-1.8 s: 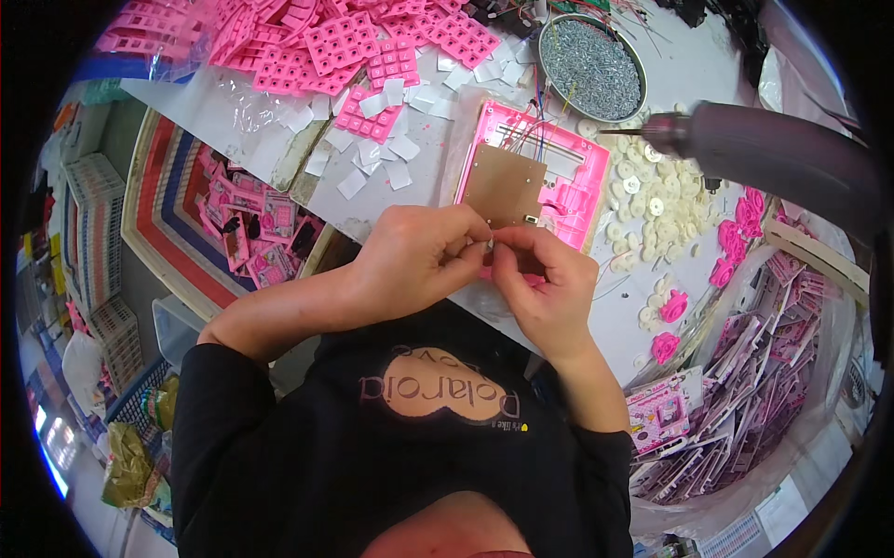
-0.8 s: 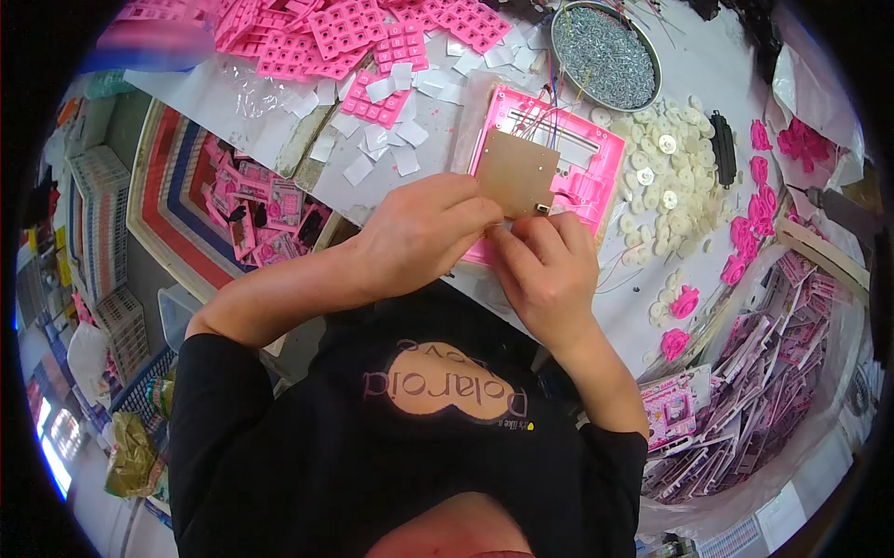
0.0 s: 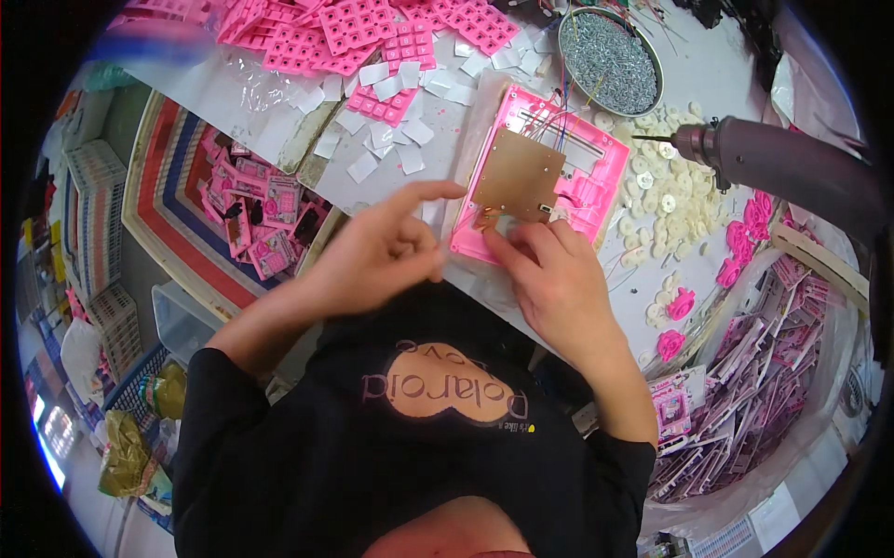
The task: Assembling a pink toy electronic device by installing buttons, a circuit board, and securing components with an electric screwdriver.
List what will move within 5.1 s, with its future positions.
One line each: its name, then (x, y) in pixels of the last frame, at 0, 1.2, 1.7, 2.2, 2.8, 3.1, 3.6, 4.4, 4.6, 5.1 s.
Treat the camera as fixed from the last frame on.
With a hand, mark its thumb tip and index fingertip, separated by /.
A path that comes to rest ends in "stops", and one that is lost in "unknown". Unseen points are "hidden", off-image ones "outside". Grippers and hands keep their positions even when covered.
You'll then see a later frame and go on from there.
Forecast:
pink toy panel with brown circuit board: (542, 184) (542, 184) (542, 184) (542, 184) (532, 182) (528, 201) (531, 197) (533, 200) stops
left hand: (433, 250)/(452, 189) (515, 258)/(518, 251) (514, 282)/(527, 267) (501, 288)/(540, 280) (514, 267)/(550, 256) (545, 124)/(549, 103) (559, 132)/(570, 121) (556, 157)/(557, 149) (544, 172)/(554, 161) (530, 163)/(540, 155)
right hand: (519, 267)/(495, 229) (535, 268)/(549, 241) (556, 289)/(564, 285) (552, 289)/(561, 266) (555, 136)/(577, 145) (574, 136)/(583, 140) (586, 165)/(581, 137) (559, 211)/(564, 203) (564, 209)/(573, 199) (571, 208)/(582, 202)

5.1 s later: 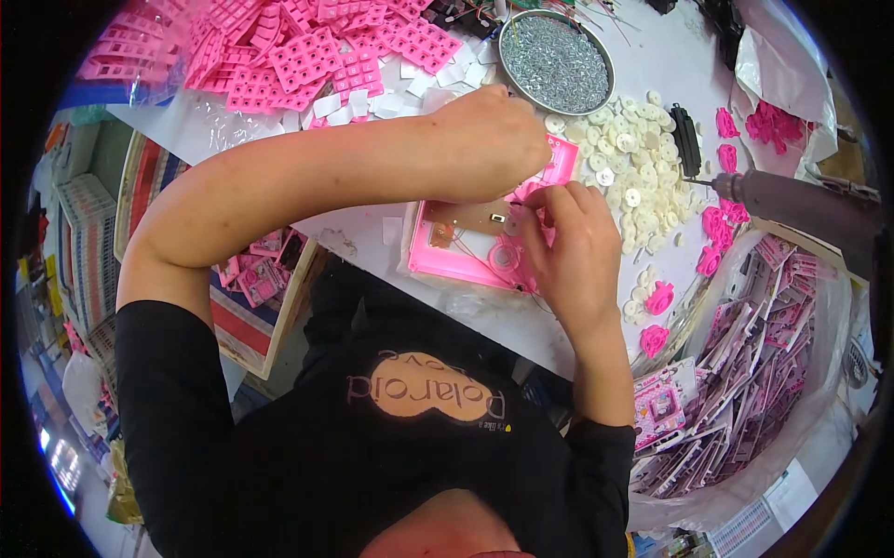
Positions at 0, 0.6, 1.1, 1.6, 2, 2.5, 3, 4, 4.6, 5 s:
pink toy panel with brown circuit board: (489, 216) (491, 208) (489, 204) (485, 206) (483, 205) (479, 205) (509, 196) (476, 206) stops
black plastic roller mechanism: hidden hidden hidden hidden hidden hidden hidden (512, 232) (503, 182) (494, 205)
left hand: (487, 175)/(497, 165) (519, 152)/(507, 143) (506, 147)/(508, 140) (535, 107)/(530, 97) (508, 127)/(510, 116) (499, 158)/(497, 149) (485, 178)/(500, 169) (478, 133)/(482, 127) (474, 168)/(481, 155) (465, 183)/(484, 169)
right hand: (529, 214)/(538, 207) (531, 186)/(539, 178) (534, 200)/(529, 181) (521, 212)/(522, 176) (539, 172)/(547, 151) (533, 174)/(534, 144) (606, 29)/(606, 12) (551, 218)/(533, 186) (521, 214)/(532, 162) (509, 229)/(509, 179)

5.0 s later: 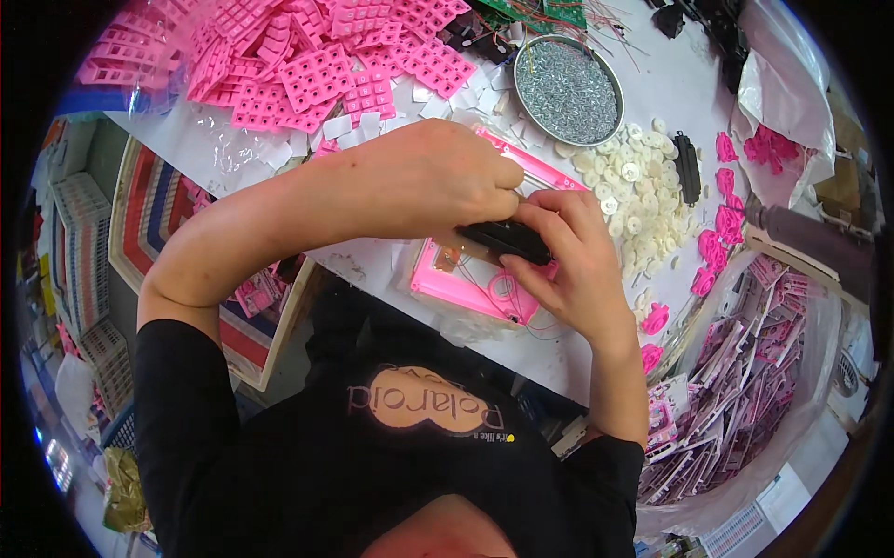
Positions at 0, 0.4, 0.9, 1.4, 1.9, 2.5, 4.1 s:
gray electric screwdriver: (821, 244) (821, 244) (821, 244) (821, 244) (821, 244) (777, 247) (721, 314)
left hand: (476, 214)/(496, 201) (489, 217)/(486, 204) (506, 211)/(493, 199) (518, 216)/(508, 206) (541, 174)/(532, 165) (565, 177)/(554, 162) (489, 255)/(517, 209)
right hand: (517, 259)/(521, 213) (518, 258)/(518, 220) (518, 258)/(525, 227) (532, 264)/(537, 223) (674, 292)/(716, 264) (754, 225)/(760, 136) (631, 280)/(662, 206)

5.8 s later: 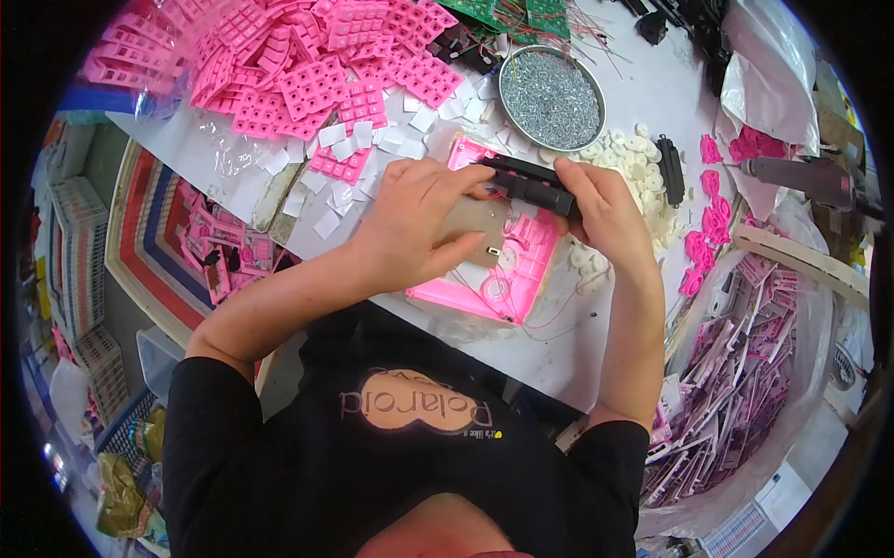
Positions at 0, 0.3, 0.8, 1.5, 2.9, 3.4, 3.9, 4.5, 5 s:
pink toy panel with brown circuit board: (486, 234) (495, 234) (492, 237) (492, 237) (492, 237) (395, 212) hidden hidden hidden
black plastic roller mechanism: (525, 184) (509, 179) (499, 169) (505, 174) (521, 182) (309, 132) hidden hidden hidden
gray electric screwdriver: (807, 179) (807, 179) (807, 179) (778, 183) (686, 179) (659, 93) stops
round magenta knob: hidden hidden (646, 322) (646, 322) (646, 322) (646, 322) (646, 322) (561, 313) (507, 254)
left hand: (469, 239)/(483, 173) (467, 236)/(485, 169) (468, 237)/(491, 174) (545, 97)/(537, 93) (508, 201)/(517, 170) (305, 173)/(316, 131) (323, 291)/(339, 252) (531, 312)/(536, 289) (469, 302)/(482, 268)
right hand: (560, 160)/(548, 198) (547, 160)/(557, 160) (534, 205)/(528, 168) (723, 165)/(728, 98) (578, 134)/(597, 128) (669, 262)/(682, 246) (669, 305)/(676, 287) (575, 334)/(587, 284) (526, 246)/(534, 239)

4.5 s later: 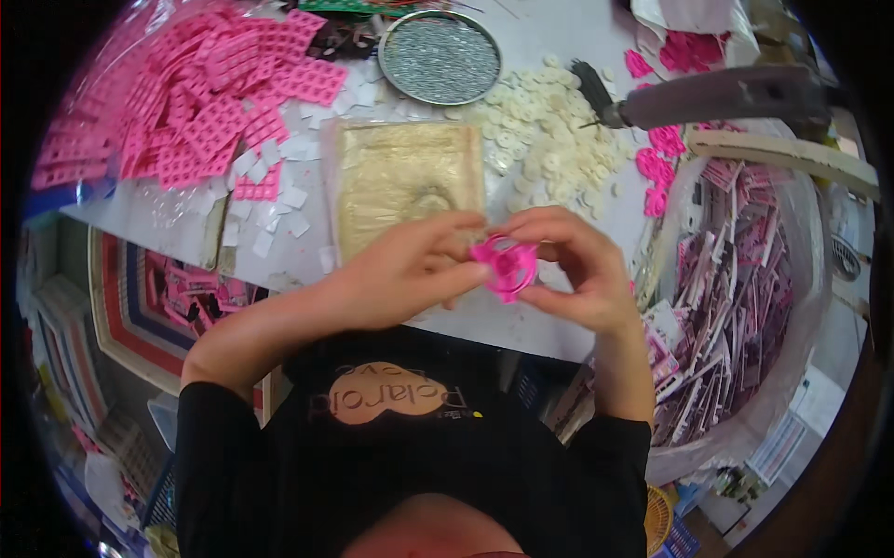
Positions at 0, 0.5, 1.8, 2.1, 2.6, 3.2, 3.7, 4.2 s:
round magenta knob: (506, 265) (439, 221) (428, 224) (441, 217) (470, 227) (470, 227) hidden hidden
pink toy panel with keypad grid: hidden hidden hidden (305, 86) (307, 284) (390, 183) (444, 190) (420, 176)
Hello Kitty printed faceplate: hidden hidden hidden hidden (692, 362) (650, 342) (589, 215) (448, 185)
left hand: (469, 271)/(472, 248) (411, 278)/(413, 242) unknown
right hand: (526, 283)/(521, 227) (455, 208)/(459, 199) (444, 215)/(453, 195) (445, 240)/(465, 179) (475, 367)/(393, 289) (666, 321)/(671, 302) (438, 349)/(418, 334) (489, 232)/(509, 162)

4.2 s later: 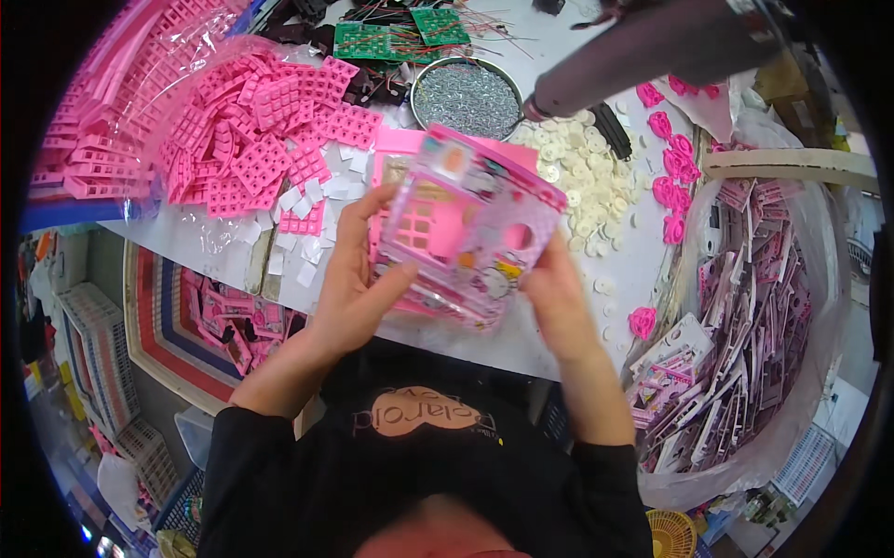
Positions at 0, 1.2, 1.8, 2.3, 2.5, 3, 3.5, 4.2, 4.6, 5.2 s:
pink toy panel with keypad grid: (447, 216) (447, 207) (443, 214) (432, 226) (430, 230) (433, 225) (423, 238) (441, 255) (442, 239) (437, 242)
Hello Kitty printed faceplate: (468, 230) (405, 239) (392, 240) (389, 247) (399, 250) (396, 243) (384, 262) hidden hidden hidden
left hand: (403, 263)/(381, 186) (416, 260)/(347, 174) (410, 256)/(340, 176) (419, 259)/(351, 182) (369, 221)/(346, 173) (342, 194)/(356, 195) (349, 208)/(368, 214) (367, 310)/(401, 283) (409, 284)/(424, 250) (419, 298)/(441, 269)
right hand: (509, 265)/(526, 201) (428, 288)/(474, 198) (428, 293)/(473, 194) (432, 295)/(463, 204) (455, 284)/(466, 195) (463, 310)/(463, 221) (464, 321)/(459, 246) (503, 284)/(495, 238) (479, 269)/(483, 229) (559, 299)/(566, 294)

